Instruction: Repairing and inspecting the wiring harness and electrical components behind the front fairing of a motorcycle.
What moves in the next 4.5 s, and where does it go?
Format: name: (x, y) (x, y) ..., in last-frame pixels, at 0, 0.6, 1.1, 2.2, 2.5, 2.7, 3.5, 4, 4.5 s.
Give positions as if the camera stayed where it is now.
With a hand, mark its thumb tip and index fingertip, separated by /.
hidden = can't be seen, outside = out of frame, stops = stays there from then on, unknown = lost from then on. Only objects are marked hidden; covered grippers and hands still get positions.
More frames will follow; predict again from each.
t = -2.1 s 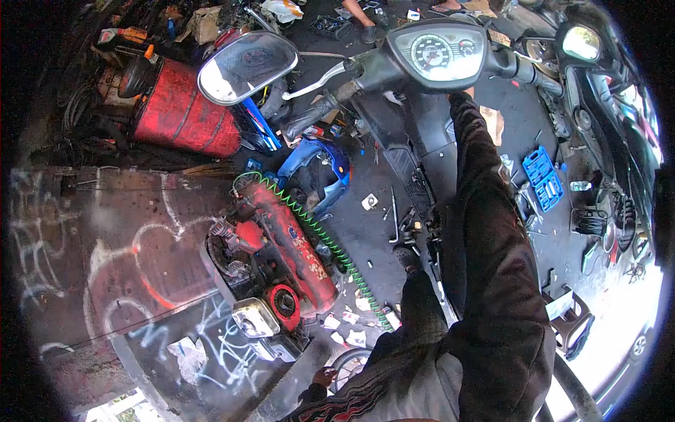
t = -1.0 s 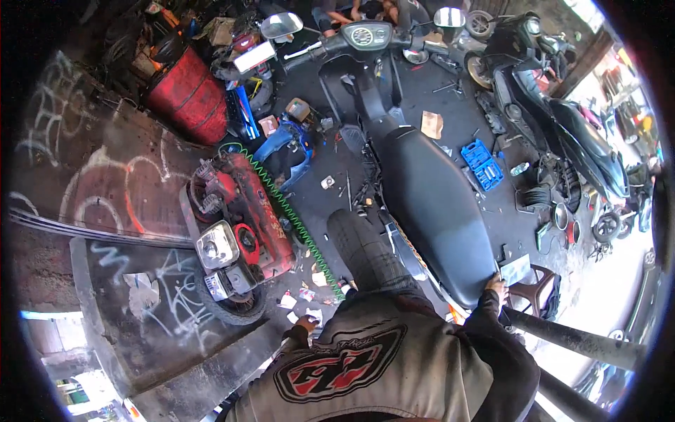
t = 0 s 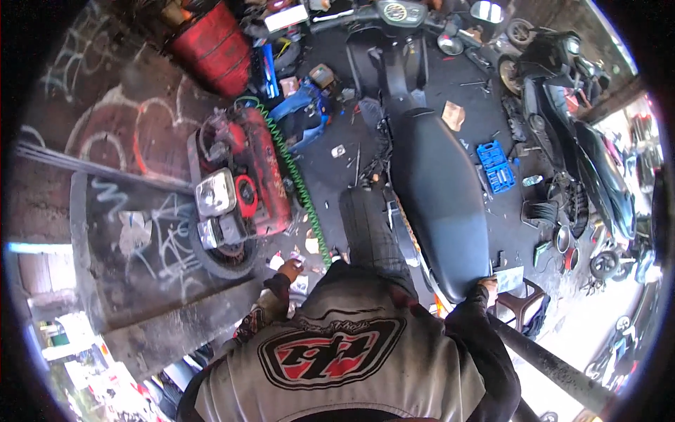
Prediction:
left hand: (303, 268)/(298, 263) (299, 272)/(294, 269) (257, 184)/(257, 182) (242, 104)/(245, 105) (239, 84)/(242, 87) (250, 79)/(251, 81) (313, 5)/(314, 9) outside (385, 1)/(387, 4)
right hand: (493, 275)/(493, 282) (473, 207)/(487, 206) (418, 153)/(441, 149) (334, 85)/(346, 90) (333, 53)/(345, 59) (337, 47)/(346, 54) (360, 46)/(361, 54) (345, 40)/(340, 48) (345, 52)/(339, 59)

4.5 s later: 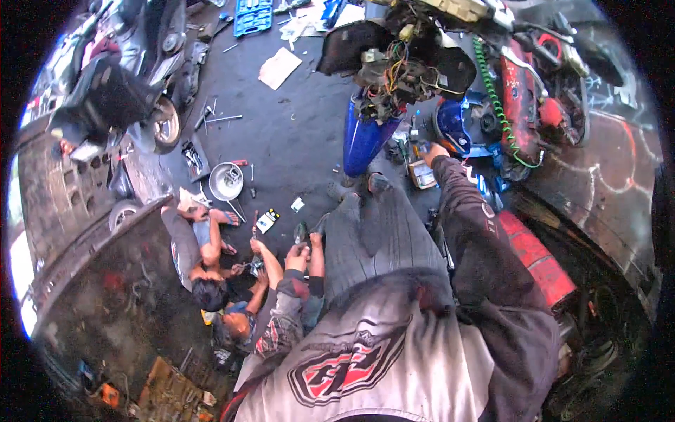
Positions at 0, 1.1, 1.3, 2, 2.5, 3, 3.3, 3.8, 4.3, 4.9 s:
circuit tester probe with red coiled cord: hidden (455, 159) (440, 179) (447, 191) (437, 156) (431, 161) (427, 158) stops
left hand: (307, 247)/(305, 243) (446, 179)/(444, 176) (443, 163)/(445, 174) (372, 159)/(371, 160) (380, 130)/(380, 123) (381, 130)/(387, 126) stops
right hand: (420, 151)/(429, 147) (466, 143)/(461, 132) (441, 187)/(437, 167) (464, 183)/(456, 171) (439, 158)/(443, 150) (426, 159)/(434, 158) (423, 156)/(431, 157) (421, 151)/(429, 154) (415, 151)/(426, 152) (415, 148)/(422, 152)

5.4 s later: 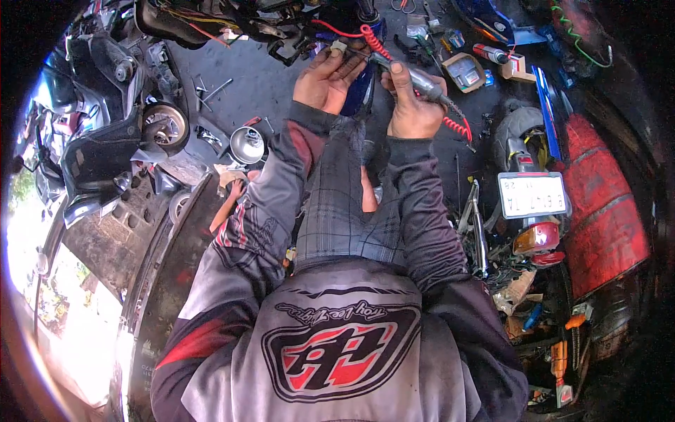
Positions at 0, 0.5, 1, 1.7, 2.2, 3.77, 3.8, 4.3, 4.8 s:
circuit tester probe with red coiled cord: (419, 80) (419, 85) (416, 84) (407, 91) (405, 92) (435, 83) (435, 81) (421, 75) (421, 66)
small white wire connector: (339, 47) (337, 44) (337, 45) (336, 47) (336, 50) (337, 63) (337, 62) (337, 66) (332, 67)
left hand: (334, 54)/(345, 46) (331, 49)/(340, 44) (331, 51)/(341, 45) (327, 50)/(343, 41) (331, 51)/(346, 44) (342, 66)/(342, 63) (341, 66)/(341, 64) (338, 70)/(336, 65) (335, 71)/(332, 65)
right hand: (399, 68)/(416, 73) (399, 74)/(417, 75) (393, 74)/(413, 74) (387, 87)/(403, 78) (390, 86)/(401, 82) (416, 80)/(428, 75) (417, 79)/(428, 74) (406, 71)/(417, 63) (405, 68)/(419, 58)

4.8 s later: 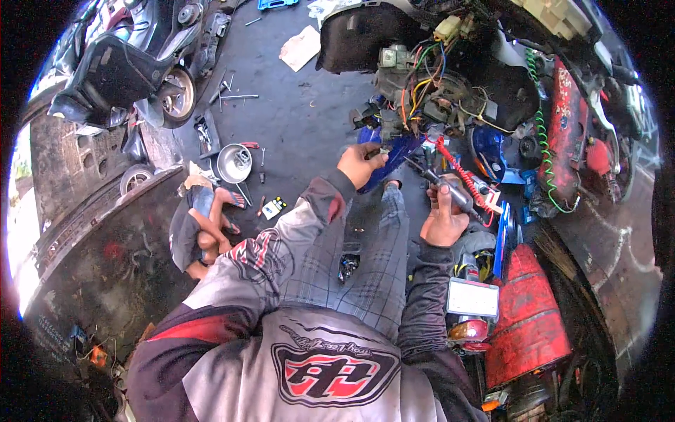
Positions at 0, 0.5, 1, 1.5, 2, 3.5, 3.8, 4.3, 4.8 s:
circuit tester probe with red coiled cord: (454, 191) (450, 192) (451, 197) (456, 195) (458, 192) (521, 170) (523, 160) (516, 167) (497, 164)
right hand: (445, 188)/(454, 184) (444, 189)/(454, 183) (443, 193)/(451, 187) (451, 192)/(456, 188) (452, 189)/(460, 184) (536, 187)/(537, 169) (538, 181)/(537, 163) (530, 184)/(531, 169) (505, 169)/(511, 160)

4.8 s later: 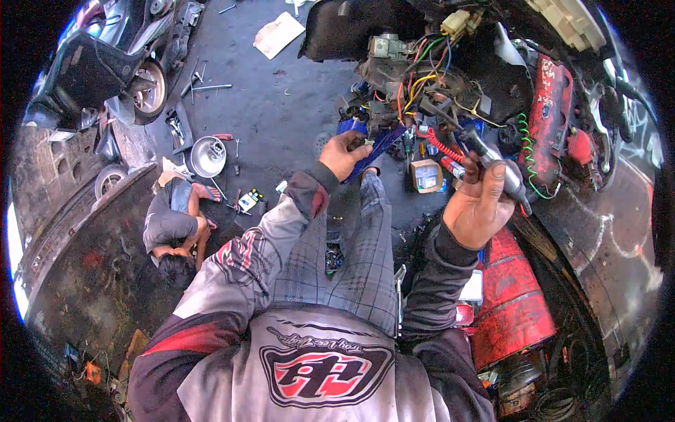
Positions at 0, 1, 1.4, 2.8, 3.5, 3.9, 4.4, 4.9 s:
circuit tester probe with red coiled cord: (494, 161) (491, 149) (491, 148) (517, 156) (476, 192) (444, 201) (436, 194) (426, 192)
small white wire connector: (368, 142) (368, 143) (367, 144) (368, 143) (378, 146) (389, 143) (389, 140) (387, 138)
left hand: (370, 149)/(365, 142) (370, 149)/(368, 142) (368, 149)/(364, 142) (368, 149)/(365, 142) (375, 151)/(376, 144) (380, 143)/(387, 141) stops
right hand: (502, 168)/(506, 157) (486, 149)/(501, 143) (489, 150)/(499, 140) (528, 173)/(530, 155) (475, 191)/(488, 186) (431, 192)/(450, 189) (424, 188)/(443, 185) (413, 184)/(433, 185)

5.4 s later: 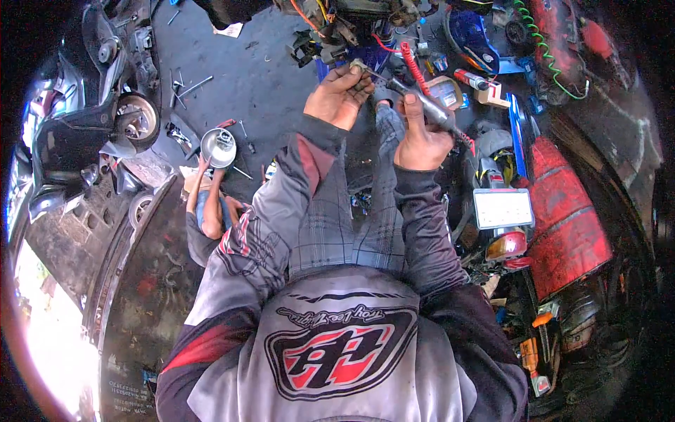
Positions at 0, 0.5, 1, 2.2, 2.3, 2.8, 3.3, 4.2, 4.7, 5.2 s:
circuit tester probe with red coiled cord: (427, 107) (434, 112) (429, 107) (537, 85) (550, 97) (545, 28) outside outside outside outside
left hand: (350, 70)/(355, 66) (349, 68)/(358, 64) (349, 68)/(356, 65) (314, 88)/(322, 80) (293, 87)/(301, 78) outside outside outside outside outside
right hand: (411, 98)/(426, 99) (418, 105)/(438, 106) (412, 100)/(431, 102) (519, 69)/(553, 77) (529, 74)/(559, 80) (518, 3)/(542, 10) outside outside outside outside

